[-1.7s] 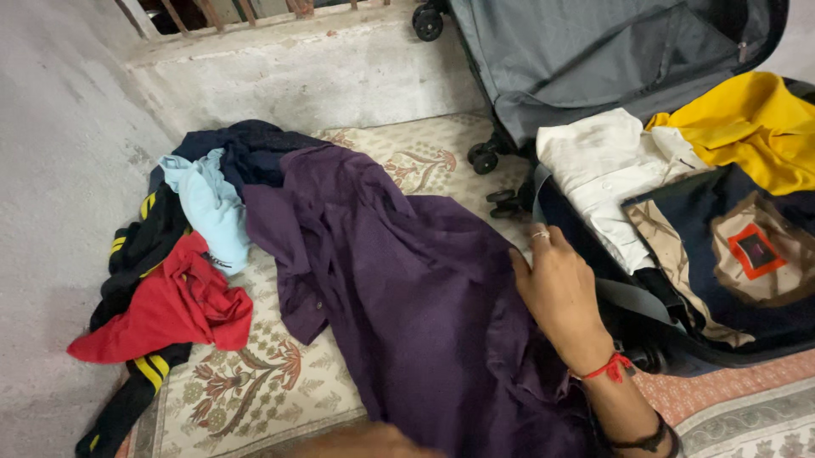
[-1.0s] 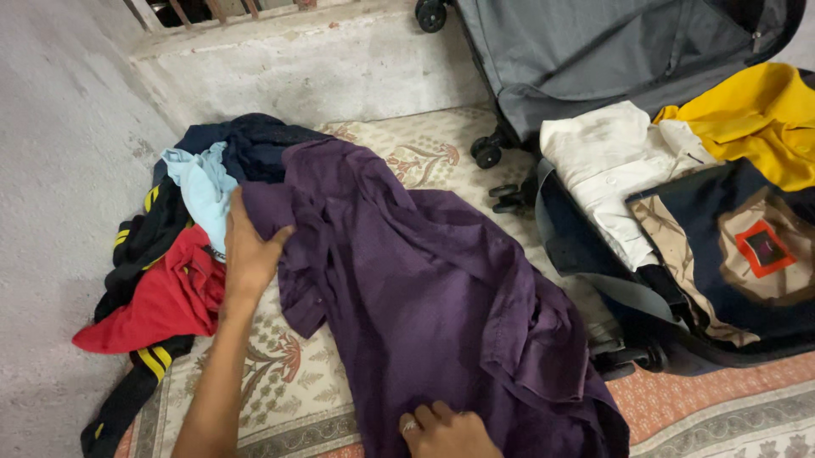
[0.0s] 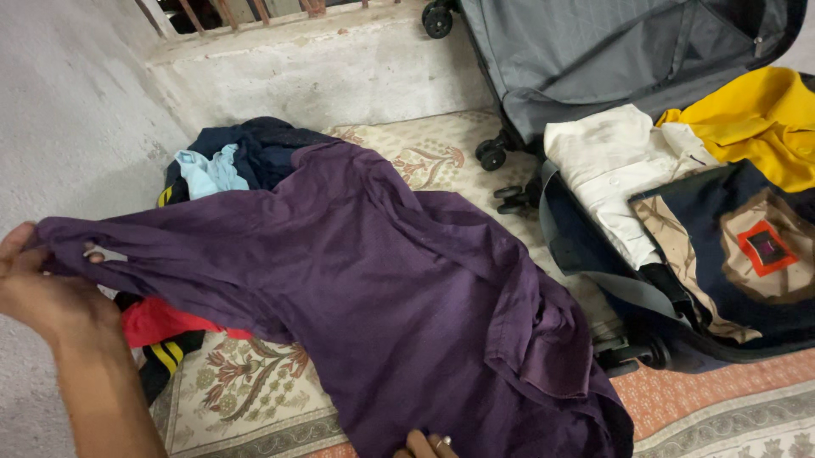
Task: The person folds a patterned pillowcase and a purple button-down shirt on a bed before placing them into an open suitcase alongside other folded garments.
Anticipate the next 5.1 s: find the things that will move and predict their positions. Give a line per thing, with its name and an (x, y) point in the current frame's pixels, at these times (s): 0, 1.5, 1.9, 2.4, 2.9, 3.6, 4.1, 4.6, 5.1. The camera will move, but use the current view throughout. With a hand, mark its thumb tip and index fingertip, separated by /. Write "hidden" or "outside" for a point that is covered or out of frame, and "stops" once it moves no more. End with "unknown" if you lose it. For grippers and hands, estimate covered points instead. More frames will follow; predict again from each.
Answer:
purple button-down shirt: (407, 293) (443, 280) (445, 281) (436, 283) (446, 279) stops
left hand: (47, 255)/(33, 229) (344, 261)/(312, 229) (414, 264)/(392, 231) (404, 263)/(391, 241) (316, 204)/(317, 206) (312, 226)/(289, 202) (311, 229)/(294, 200) (304, 223)/(286, 196) (306, 220)/(294, 195)
right hand: (392, 439)/(406, 445) (498, 353)/(516, 333) (458, 365)/(485, 278) (513, 287)/(515, 262) (583, 249)/(585, 294) (577, 355)/(569, 331) (552, 375)/(542, 359) (552, 404)/(538, 388) (549, 400)/(533, 384)

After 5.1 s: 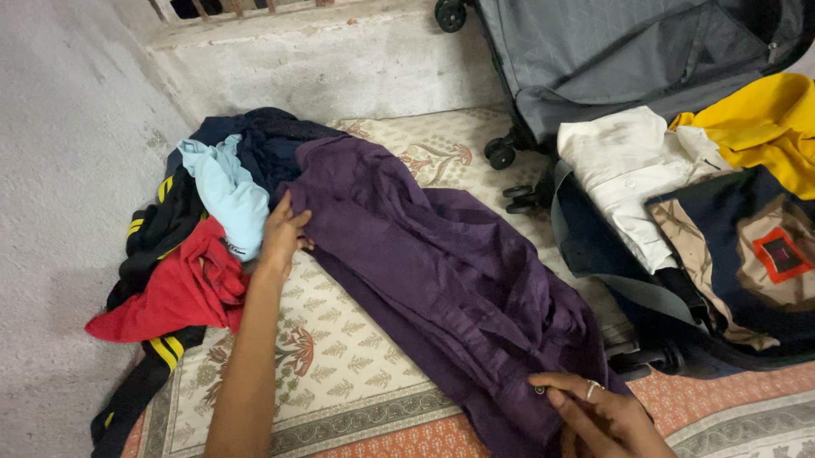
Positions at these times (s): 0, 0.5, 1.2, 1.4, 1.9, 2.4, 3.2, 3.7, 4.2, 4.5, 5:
left hand: (309, 213)/(296, 188) (399, 238)/(376, 225) (447, 284)/(411, 250) (448, 285)/(412, 250) (451, 294)/(416, 254) (452, 295)/(420, 258) (474, 361)/(447, 312) (503, 429)/(465, 402) (531, 426)/(519, 411) outside outside
right hand: (553, 401)/(536, 385) (522, 386)/(520, 364) (476, 386)/(477, 339) (479, 386)/(478, 342) (480, 402)/(477, 351) (480, 405)/(478, 352) (491, 425)/(480, 362) (549, 426)/(506, 385) (549, 332)/(537, 304) (537, 362)/(509, 332) (554, 418)/(532, 395)

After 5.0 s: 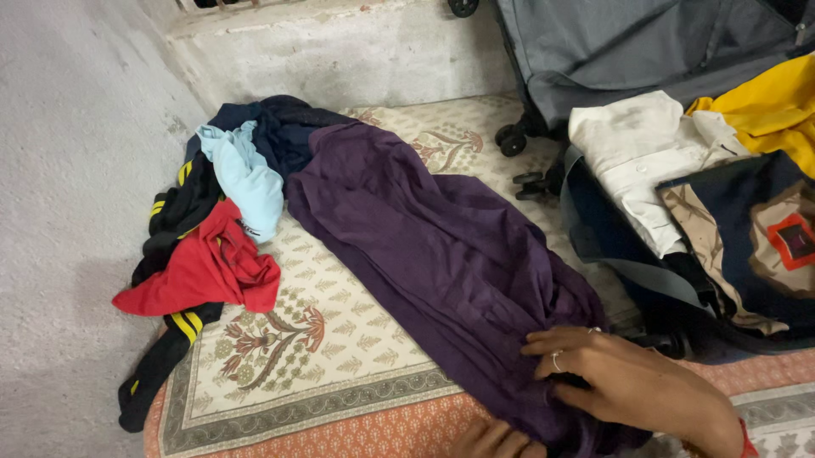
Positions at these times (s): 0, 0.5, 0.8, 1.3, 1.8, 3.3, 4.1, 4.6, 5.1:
purple button-down shirt: (452, 267) (452, 268) (453, 271) (456, 268) (456, 268) (464, 268) (467, 267) (467, 263) (448, 251)
left hand: (537, 439)/(534, 442) outside outside (451, 325)/(445, 300) (464, 308)/(448, 277) (327, 196)/(323, 197) (336, 194)/(333, 186) (345, 180)/(349, 171) (314, 154)/(314, 144)
right hand: (562, 396)/(541, 374) (558, 373)/(531, 349) (543, 409)/(537, 375) (501, 375)/(496, 325) (545, 306)/(567, 288) (499, 404)/(493, 370) (508, 407)/(498, 370) (515, 399)/(499, 359) (483, 399)/(469, 368)

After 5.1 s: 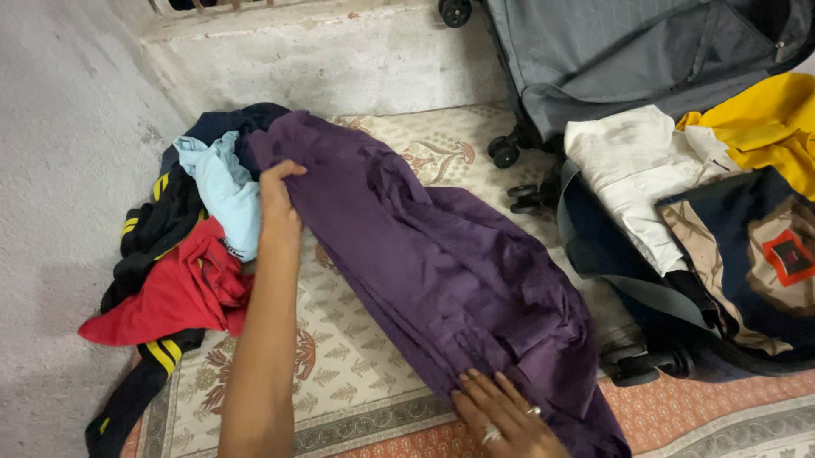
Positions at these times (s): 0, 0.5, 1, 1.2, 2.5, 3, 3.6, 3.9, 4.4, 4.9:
purple button-down shirt: (439, 270) (426, 273) (433, 281) (434, 280) (421, 283) (433, 288) (436, 289) (436, 288) (437, 285) (427, 285)
left hand: (298, 169)/(298, 159) (278, 188)/(253, 172) (331, 193)/(308, 160) (378, 220)/(346, 190) (503, 346)/(499, 320) (441, 211)/(422, 212) (425, 219)/(413, 216) (392, 186)/(396, 190) (346, 200)/(332, 195) (373, 220)/(360, 198)
right hand: (479, 425)/(463, 393) (451, 445)/(440, 414) (576, 327)/(571, 298) (573, 320)/(573, 293) (557, 231)/(559, 210) (454, 444)/(423, 421) (529, 324)/(546, 281) (543, 322)/(549, 274) (548, 298)/(556, 258) (418, 306)/(425, 264)

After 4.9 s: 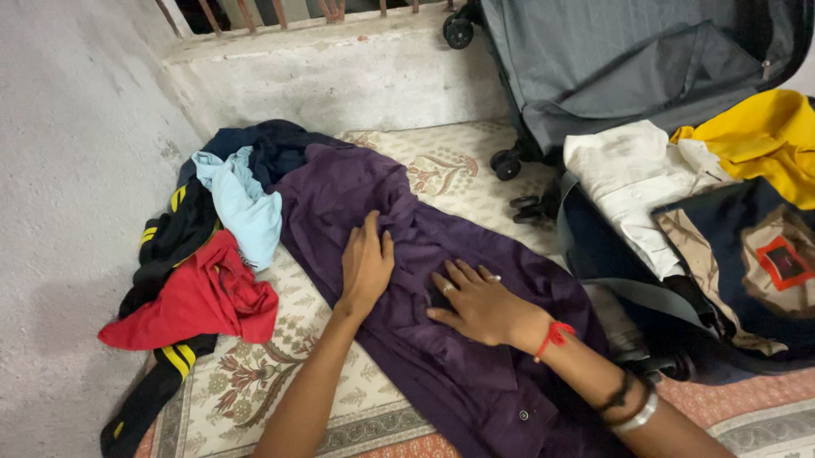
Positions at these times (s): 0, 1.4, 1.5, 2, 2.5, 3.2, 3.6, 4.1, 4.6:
left hand: (387, 232)/(375, 211) (409, 237)/(406, 224) (409, 237)/(407, 220) (424, 244)/(449, 260) (440, 257)/(459, 262) (430, 238)/(408, 221) (370, 224)/(365, 230) (337, 215)/(316, 197) (387, 173)/(381, 168)
right hand: (433, 315)/(438, 274) (460, 297)/(428, 251) (459, 295)/(426, 253) (442, 310)/(425, 302) (442, 306)/(430, 299) (509, 261)/(503, 240) (541, 264)/(537, 260) (497, 331)/(489, 298) (561, 344)/(538, 305)

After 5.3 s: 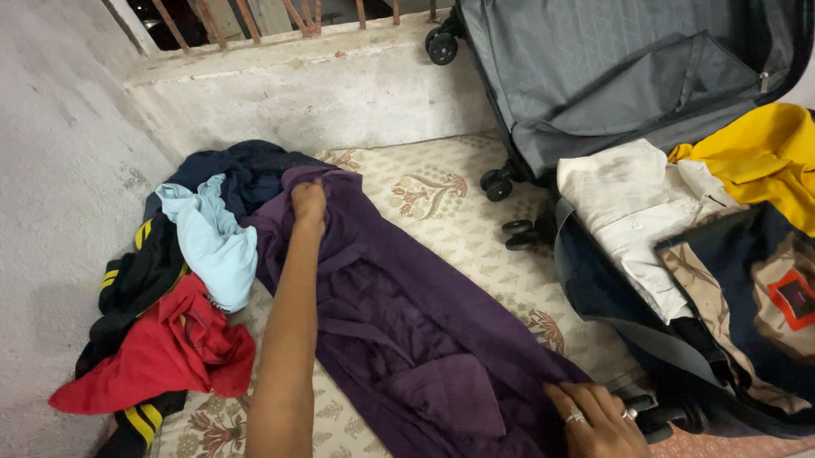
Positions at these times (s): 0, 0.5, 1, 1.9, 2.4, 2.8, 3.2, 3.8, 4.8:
purple button-down shirt: (414, 324) (415, 323) (410, 321) (415, 344) (414, 336) (416, 345) (409, 349) (413, 349) (420, 345)
left hand: (321, 179)/(323, 186) (323, 174)/(318, 172) (322, 187)/(318, 179) (316, 260)/(296, 218) (310, 241)/(289, 214) (313, 217)/(305, 207) (355, 272)/(352, 252) (389, 299)/(401, 299) (358, 264)/(357, 254)
right hand: (575, 418)/(553, 385) (591, 430)/(581, 381) (582, 449)/(574, 431) (437, 406)/(440, 360) (487, 383)/(489, 338) (565, 388)/(563, 360) (573, 375)/(564, 351) (633, 332)/(578, 293) (663, 353)/(603, 341)

